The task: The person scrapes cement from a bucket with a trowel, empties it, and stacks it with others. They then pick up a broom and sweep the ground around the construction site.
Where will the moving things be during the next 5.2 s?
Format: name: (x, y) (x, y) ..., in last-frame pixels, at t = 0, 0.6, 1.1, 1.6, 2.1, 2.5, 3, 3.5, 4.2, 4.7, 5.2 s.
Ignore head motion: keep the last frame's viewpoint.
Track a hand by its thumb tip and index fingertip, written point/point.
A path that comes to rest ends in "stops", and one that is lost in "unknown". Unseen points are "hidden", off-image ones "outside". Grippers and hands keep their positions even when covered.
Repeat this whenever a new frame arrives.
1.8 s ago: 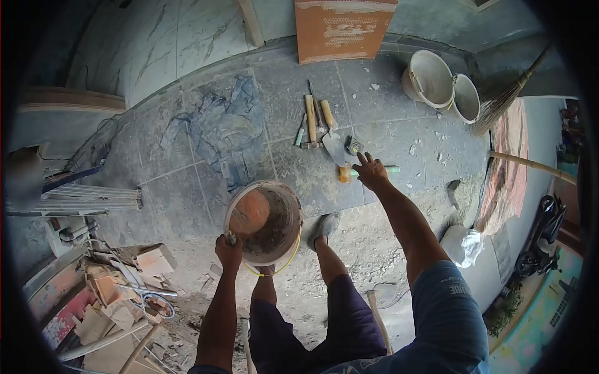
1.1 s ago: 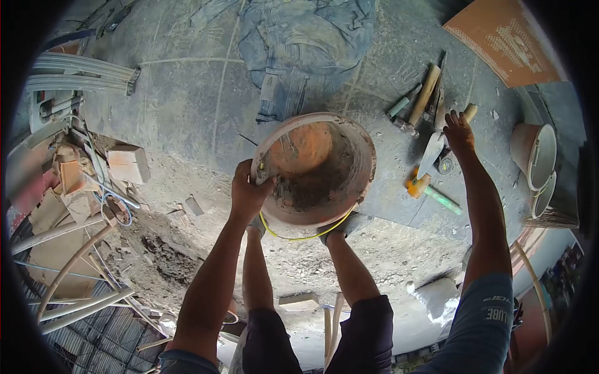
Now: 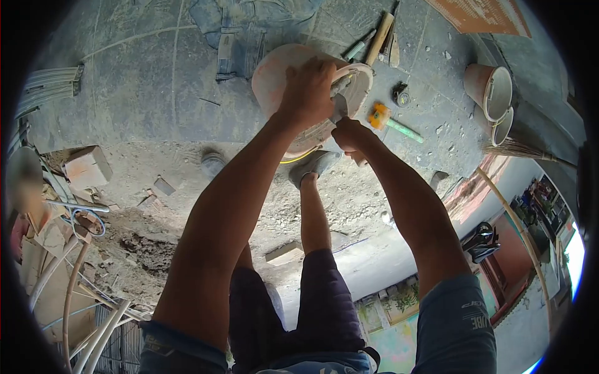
orange bucket with yellow handle: (304, 96) (270, 146) (275, 97) (275, 102) (273, 105) (277, 103) (278, 102) (283, 101) stops
trowel with wooden handle: (341, 110) (285, 164) (336, 117) (264, 146) (276, 132) (254, 138) (306, 127) (288, 127) (328, 141) (322, 154) (311, 161)
left hand: (328, 93)/(330, 70) (257, 136)/(257, 116) (247, 103)/(256, 69) (232, 119)/(240, 92) (222, 114)/(227, 89) (232, 116)/(240, 89) (233, 119)/(239, 90) (239, 112)/(250, 80) (251, 116)/(263, 83) (246, 124)/(251, 89) (249, 128)/(253, 93)
right hand: (344, 142)/(342, 133) (303, 202)/(305, 185) (365, 146)/(365, 139) (266, 183)/(272, 172) (292, 170)/(295, 158) (250, 177)/(258, 167) (314, 163)/(320, 156) (308, 168)/(312, 155) (344, 181)/(346, 169) (330, 198)/(335, 183) (317, 209)/(318, 197)

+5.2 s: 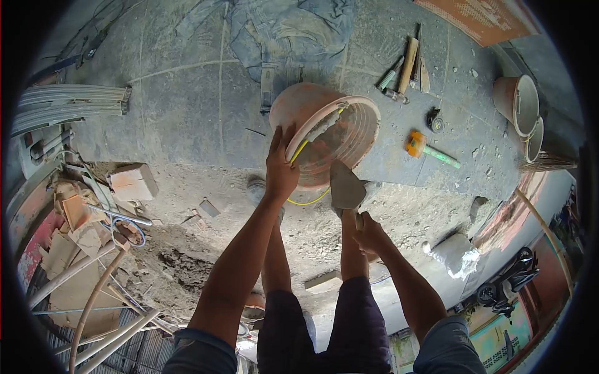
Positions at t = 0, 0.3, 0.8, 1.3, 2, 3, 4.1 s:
orange bucket with yellow handle: (323, 134) (322, 147) outside hidden hidden hidden hidden
trowel with wooden handle: (348, 190) (353, 199) (517, 312) hidden hidden hidden outside
left hand: (290, 157)/(292, 126) (266, 166)/(263, 135) outside unknown
right hand: (353, 236)/(355, 224) (372, 251)/(376, 233) (496, 338)/(511, 329) unknown

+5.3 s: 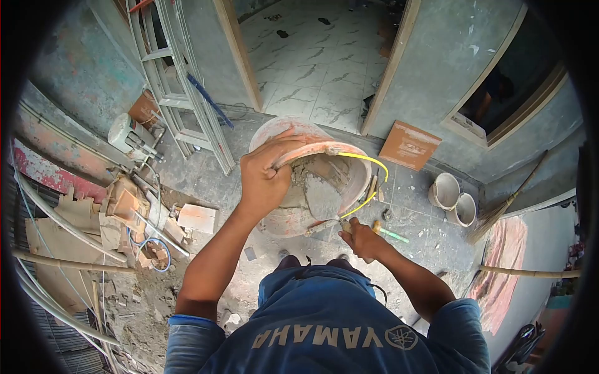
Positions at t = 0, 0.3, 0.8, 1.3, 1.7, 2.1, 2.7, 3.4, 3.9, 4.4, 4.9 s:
orange bucket with yellow handle: (311, 178) (312, 178) (321, 183) (326, 208) (326, 211) (323, 211) (318, 216) (319, 216) (322, 216) (320, 216) (314, 213)
trowel with wooden handle: (325, 201) (337, 194) (335, 209) (336, 224) (326, 232) (315, 230) (307, 229) (309, 230) (313, 233) (312, 232) (308, 227)
left hand: (280, 165)/(299, 143) (272, 168)/(281, 149) (296, 183)/(296, 181) (314, 212)/(314, 209) (313, 212)/(314, 210) (308, 211)/(310, 207) (303, 215)/(300, 211) (304, 219)/(301, 210) (308, 220)/(306, 209) (307, 219)/(305, 210) (301, 215)/(298, 214)
right hand: (343, 232)/(354, 226) (357, 229)/(367, 220) (349, 233)/(356, 228) (343, 237)/(347, 235) (331, 246)/(334, 244) (319, 242)/(322, 243) (307, 238)/(306, 243) (311, 241)/(312, 245) (315, 246)/(317, 248) (316, 244)/(318, 245) (311, 237)/(311, 241)

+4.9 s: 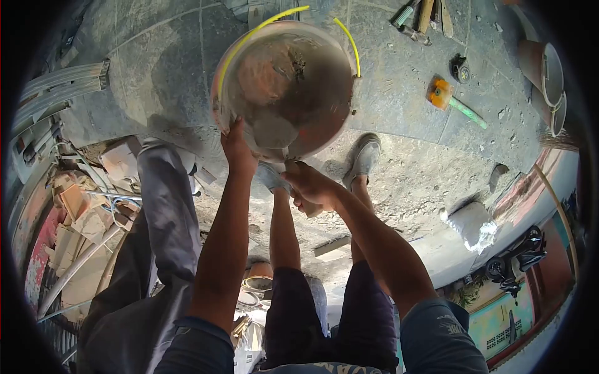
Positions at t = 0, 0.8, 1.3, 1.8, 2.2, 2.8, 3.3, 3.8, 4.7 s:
orange bucket with yellow handle: (284, 91) (290, 73) (281, 75) (188, 188) hidden hidden hidden hidden outside
trowel with wooden handle: (276, 137) (343, 38) (313, 74) (138, 194) hidden hidden hidden hidden outside
left hand: (243, 116)/(240, 107) (261, 50)/(269, 24) (245, 59)/(250, 29) (97, 222)/(65, 162) unknown
right hand: (291, 176)/(296, 176) (397, 61)/(393, 43) (346, 102)/(349, 91) (222, 260)/(227, 214) unknown

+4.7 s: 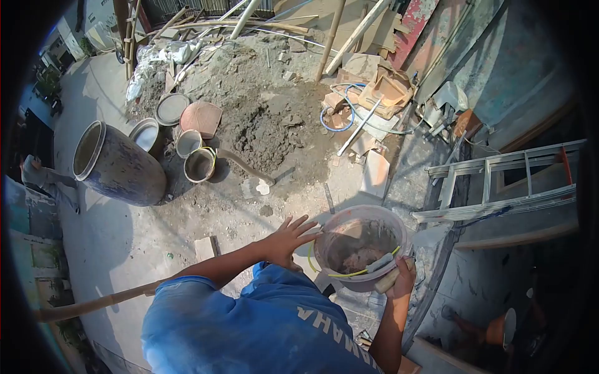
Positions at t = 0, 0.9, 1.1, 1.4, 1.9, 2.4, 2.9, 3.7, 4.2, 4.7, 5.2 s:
orange bucket with yellow handle: (360, 247) (266, 56) (258, 38) (256, 36) (274, 66) (267, 71) (290, 115) (328, 206) (362, 223) (387, 278) (400, 337)
trowel with wooden handle: (386, 280) (431, 204) (429, 213) (392, 224) (406, 90) (326, 79) (346, 242) (319, 304) (316, 305) (306, 322) (300, 337)
left hand: (303, 258)/(320, 227) (225, 72)/(233, 71) (219, 58)/(227, 56) (218, 58)/(225, 53) (240, 81)/(250, 77) (251, 90)/(257, 87) (277, 99)/(274, 103) (355, 201)/(348, 204) (384, 228)/(380, 227) (405, 289)/(404, 286) (416, 350)/(416, 346)
right hand: (399, 257)/(401, 257) (397, 215)/(403, 205) (398, 217)/(402, 216) (375, 219)/(378, 220) (352, 88)/(377, 89) (319, 108)/(341, 99) (342, 263)/(349, 259) (306, 324)/(318, 325) (317, 315)/(317, 321) (310, 330)/(306, 336) (311, 353)/(300, 355)

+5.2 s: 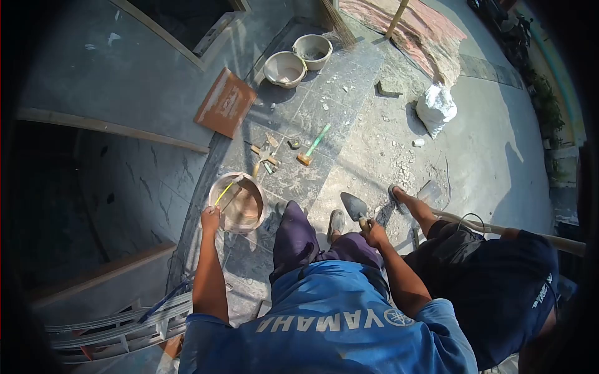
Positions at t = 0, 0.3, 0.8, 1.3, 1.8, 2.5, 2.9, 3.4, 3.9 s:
orange bucket with yellow handle: (237, 202) (236, 172) (240, 134) (243, 123) stops
trowel with wooden handle: (356, 209) (356, 211) (317, 173) (253, 132) (252, 126) stops
left hand: (218, 206)/(219, 210) (220, 166)/(218, 170) (231, 124)/(229, 125) (234, 110)/(230, 102) (245, 187)/(238, 172) (306, 177)/(294, 161) (332, 125)/(319, 118) (308, 111)/(299, 112) (315, 100)/(308, 107)
right hand: (359, 233)/(369, 222) (352, 223)/(363, 216) (307, 172)/(317, 170) (253, 126)/(258, 124) (331, 192)/(335, 188) (407, 236)/(409, 235) (439, 187)/(443, 188) (432, 101)/(437, 107) (379, 38)/(382, 35)

